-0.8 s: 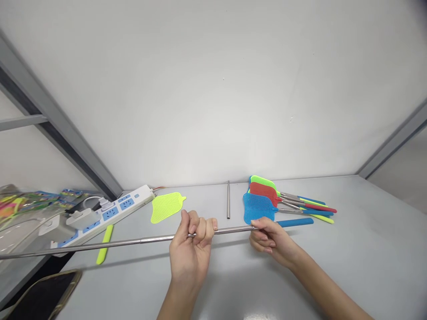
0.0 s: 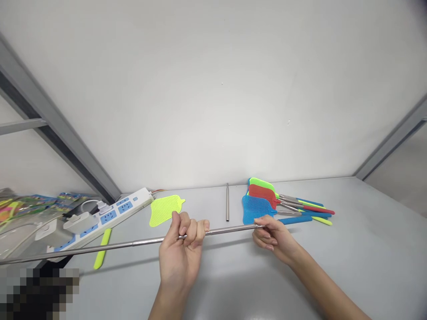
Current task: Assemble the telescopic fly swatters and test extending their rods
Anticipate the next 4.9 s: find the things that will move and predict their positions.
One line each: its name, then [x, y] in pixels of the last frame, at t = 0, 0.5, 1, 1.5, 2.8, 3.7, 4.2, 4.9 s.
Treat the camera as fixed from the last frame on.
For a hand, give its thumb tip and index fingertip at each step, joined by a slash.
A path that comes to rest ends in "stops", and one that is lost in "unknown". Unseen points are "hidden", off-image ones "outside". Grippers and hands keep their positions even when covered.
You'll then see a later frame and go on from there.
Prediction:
blue telescopic fly swatter: [137, 243] [135, 242] [134, 240] [135, 238] [168, 236] [202, 224] [200, 229] [255, 221]
left hand: [178, 215]/[183, 236] [174, 215]/[178, 235] [171, 213]/[173, 233] [174, 209]/[176, 230] [210, 211]/[221, 229] [152, 215]/[147, 228] [161, 219]/[160, 233] [175, 225]/[186, 224]
right hand: [256, 221]/[272, 236] [259, 219]/[276, 234] [264, 216]/[282, 231] [270, 212]/[288, 226] [248, 219]/[252, 243] [302, 201]/[297, 214] [278, 204]/[273, 219] [243, 221]/[235, 225]

